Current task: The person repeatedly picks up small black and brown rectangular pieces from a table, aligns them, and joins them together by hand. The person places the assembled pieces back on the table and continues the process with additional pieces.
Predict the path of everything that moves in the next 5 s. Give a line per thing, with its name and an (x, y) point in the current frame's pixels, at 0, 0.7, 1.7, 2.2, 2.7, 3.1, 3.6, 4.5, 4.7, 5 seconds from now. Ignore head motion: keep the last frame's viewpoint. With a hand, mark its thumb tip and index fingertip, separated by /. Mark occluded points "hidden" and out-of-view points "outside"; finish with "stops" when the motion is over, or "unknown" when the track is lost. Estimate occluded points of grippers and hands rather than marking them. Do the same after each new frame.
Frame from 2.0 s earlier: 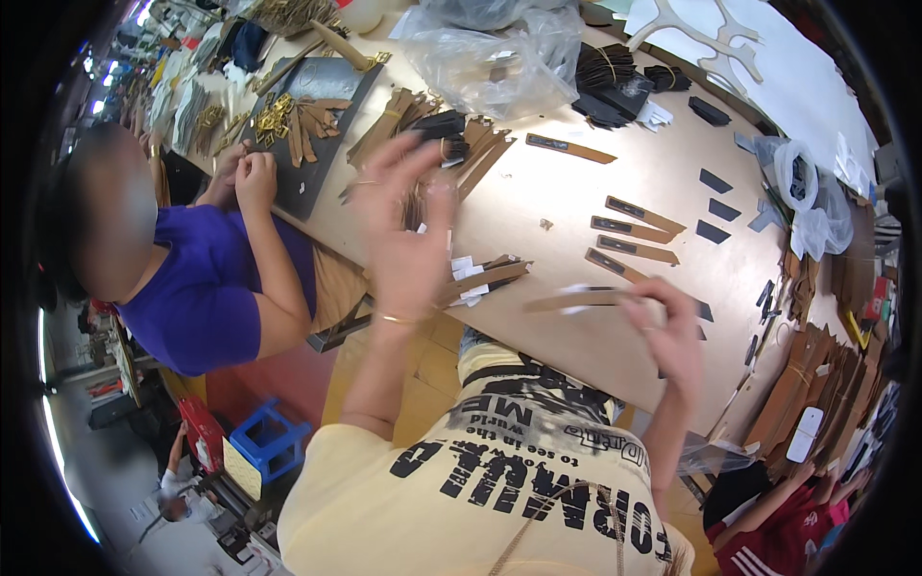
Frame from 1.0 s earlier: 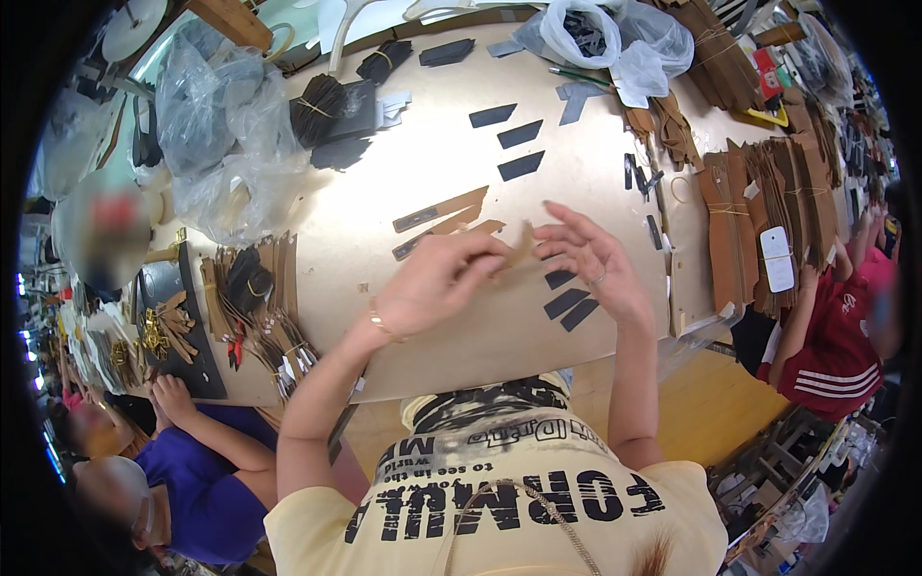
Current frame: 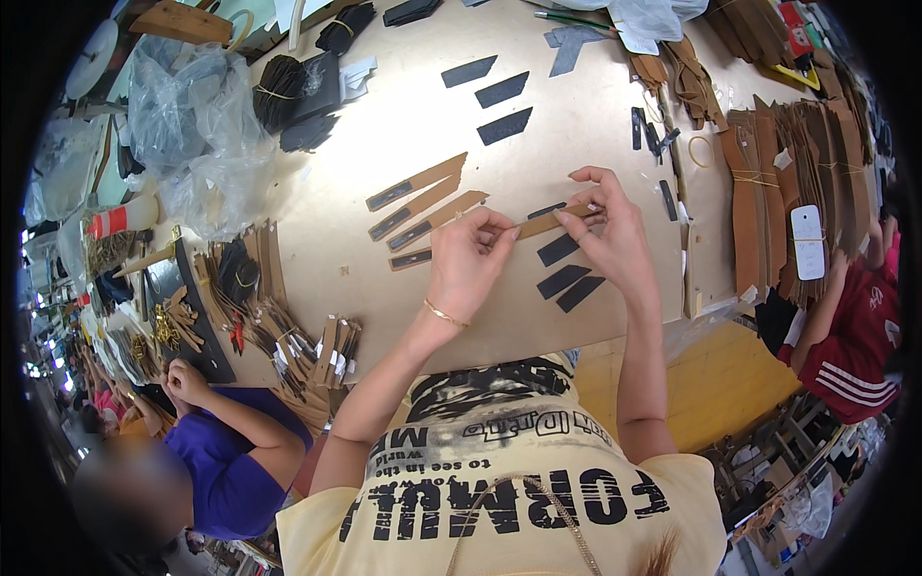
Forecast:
left hand: (514, 232)/(507, 230) (513, 231)/(513, 225) (510, 250)/(526, 219) (512, 258)/(524, 221) (516, 253)/(521, 221) (509, 245)/(515, 217) (522, 249)/(537, 223) (532, 217)/(524, 217) (430, 151)/(404, 134) (342, 91)/(340, 91)
right hand: (564, 216)/(574, 176) (563, 212)/(578, 185) (562, 214)/(580, 189) (587, 203)/(603, 170) (581, 217)/(574, 197) (531, 249)/(533, 210) (556, 211)/(555, 199) stops

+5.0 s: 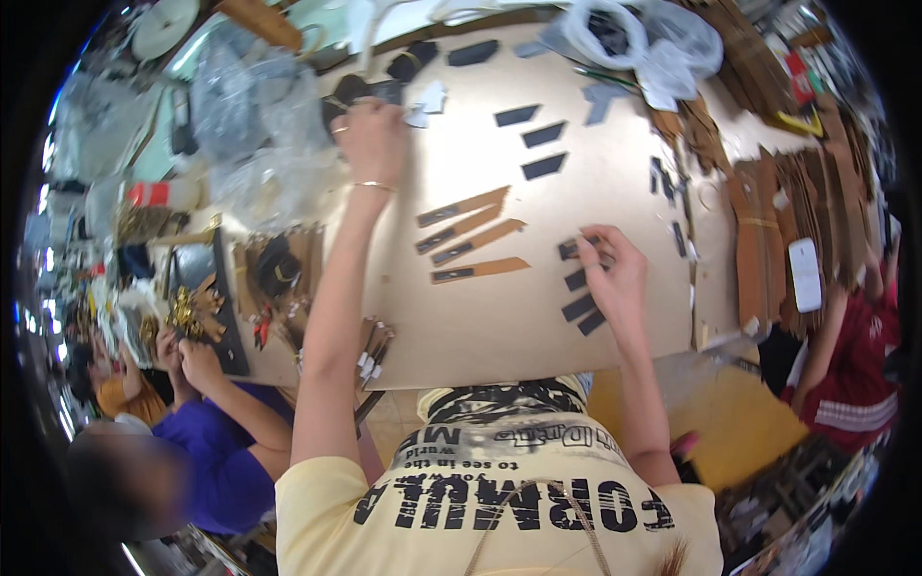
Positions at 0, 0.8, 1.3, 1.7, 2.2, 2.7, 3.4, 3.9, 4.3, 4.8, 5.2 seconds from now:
brown leather strip: (585, 246) (584, 246) (583, 245) (583, 248) (550, 246) (383, 293) hidden hidden hidden hidden hidden
brown leather strip: (480, 269) (480, 269) (480, 269) (480, 269) (480, 269) (480, 269) (508, 270) (537, 243) (569, 231) (568, 199) (559, 199)
black angled piece: (572, 249) (574, 246) (577, 239) (577, 242) (544, 243) hidden hidden hidden hidden hidden hidden
black angled piece: (545, 166) (545, 166) (545, 166) (545, 166) (545, 166) (545, 166) (545, 166) (544, 167) (558, 204) stops
left hand: (403, 118)/(400, 117) (534, 257)/(553, 247) (540, 255)/(549, 247) (543, 276)/(559, 248) (448, 307)/(432, 266) (303, 320)/(295, 304) (491, 275)/(494, 270) (510, 245)/(518, 247) (546, 247)/(557, 234) (540, 221)/(540, 213) (532, 211)/(528, 202)
right hand: (585, 244)/(586, 235) (581, 244)/(582, 233) (572, 287)/(565, 250) (591, 267)/(587, 241) (585, 245)/(592, 238) (386, 309)/(391, 288) (651, 253)/(646, 242) (563, 201)/(571, 168) (580, 230)/(578, 194) (572, 211)/(584, 171) (577, 210)/(580, 196)

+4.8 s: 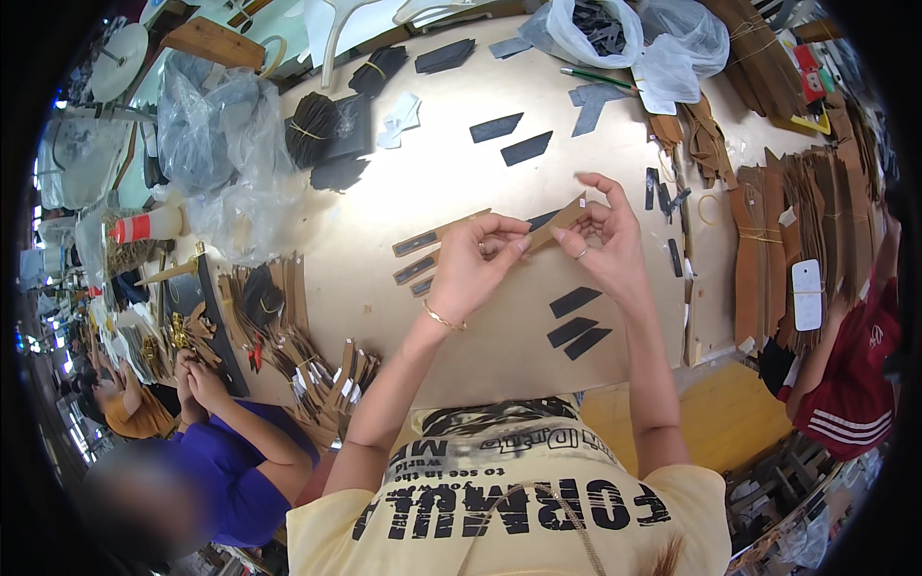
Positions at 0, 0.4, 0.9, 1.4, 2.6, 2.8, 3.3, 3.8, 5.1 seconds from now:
left hand: (524, 243)/(524, 232) (516, 231)/(512, 220) (515, 232)/(512, 219) (518, 247)/(527, 230) (516, 247)/(526, 226) (511, 242)/(524, 216) (524, 222)/(523, 194) (531, 226)/(527, 223) (503, 230)/(509, 210)
right hand: (559, 232)/(572, 186) (564, 229)/(568, 213) (563, 229)/(565, 213) (562, 230)/(565, 210) (578, 231)/(567, 209) (570, 243)/(559, 215) (542, 219)/(544, 205) (558, 221)/(565, 186) (568, 223)/(579, 181)

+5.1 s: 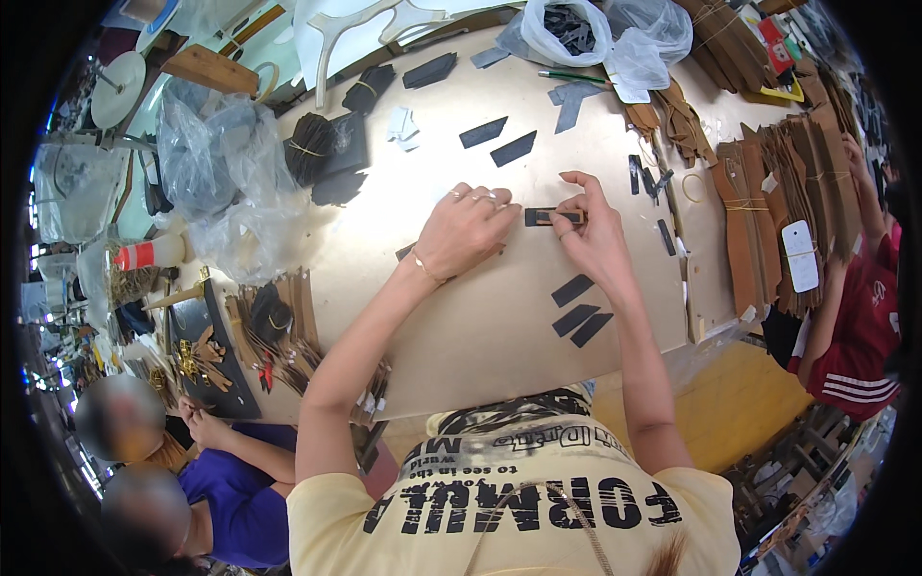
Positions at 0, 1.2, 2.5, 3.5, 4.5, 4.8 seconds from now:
brown leather strip: (559, 217) (560, 217) (526, 217) (369, 381) hidden hidden
brown leather strip: (431, 241) (431, 241) (431, 241) (431, 241) (441, 221) (496, 273)
black angled piece: (543, 217) (543, 217) (543, 212) (369, 380) hidden hidden
small white paper tab: hidden (484, 194) (540, 209) (359, 389) hidden hidden
left hand: (499, 229)/(503, 209) (484, 214)/(492, 196) (492, 217)/(513, 189) (261, 411)/(245, 401) (431, 226)/(429, 220) (480, 282)/(488, 268)
right hand: (560, 217)/(566, 176) (559, 217)/(567, 176) (551, 237)/(538, 222) (378, 382)/(372, 374) (524, 181)/(525, 148) (572, 227)/(566, 186)

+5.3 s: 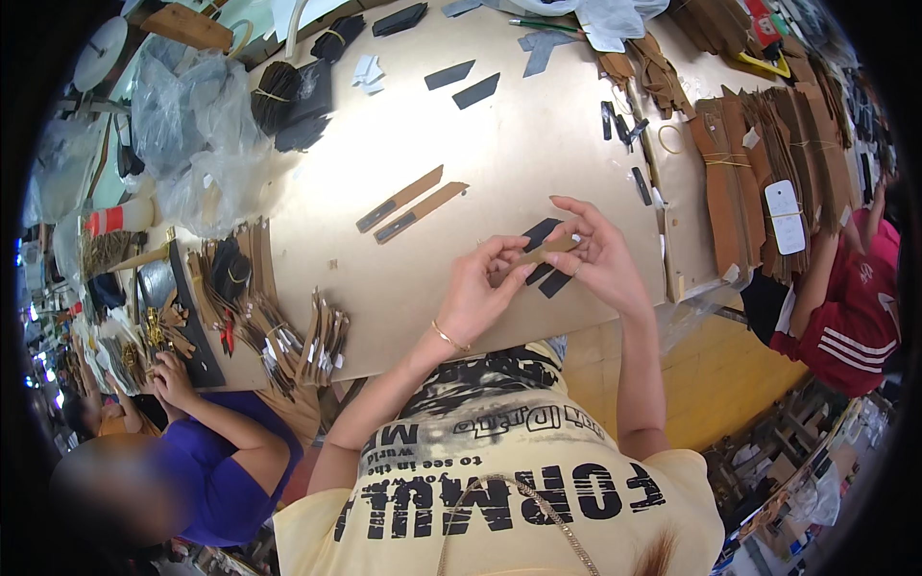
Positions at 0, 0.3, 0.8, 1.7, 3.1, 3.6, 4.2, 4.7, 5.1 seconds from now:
left hand: (525, 266)/(523, 244) (511, 257)/(509, 249) (507, 256)/(502, 255) (504, 258)/(502, 253) (503, 275)/(520, 245) stops
right hand: (552, 257)/(556, 199) (558, 236)/(561, 194) (553, 232)/(560, 201) (549, 233)/(565, 199) (572, 226)/(597, 202) (566, 223)/(592, 194) (545, 249)/(560, 234) (571, 220)/(595, 199) (565, 249)/(559, 220)

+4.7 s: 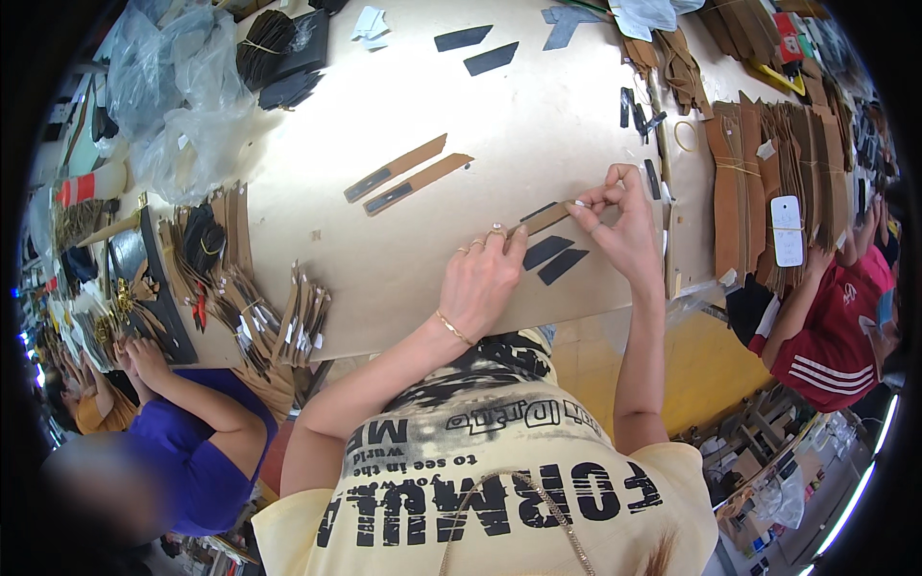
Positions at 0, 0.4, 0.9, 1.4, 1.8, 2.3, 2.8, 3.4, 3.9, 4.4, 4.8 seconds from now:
small white paper tab: hidden hidden hidden hidden hidden hidden (369, 32) (508, 201) (512, 211) stops
left hand: (501, 257)/(520, 226) (502, 255)/(520, 226) (515, 238)/(517, 210) (528, 243)/(523, 230) (528, 238)/(523, 230) (510, 229)/(502, 230) (400, 69)/(387, 59) (492, 220)/(507, 205) (493, 238)/(507, 221) (498, 238)/(506, 223) (475, 249)/(496, 234)
right hand: (576, 205)/(604, 186) (567, 234)/(564, 204) (529, 253)/(533, 216) (550, 221)/(547, 205) (551, 220)/(547, 209) (558, 214)/(556, 202) (559, 216)/(556, 205) (556, 213)/(555, 201) (552, 216)/(552, 204) (530, 233)/(539, 209) (508, 247)/(520, 215)

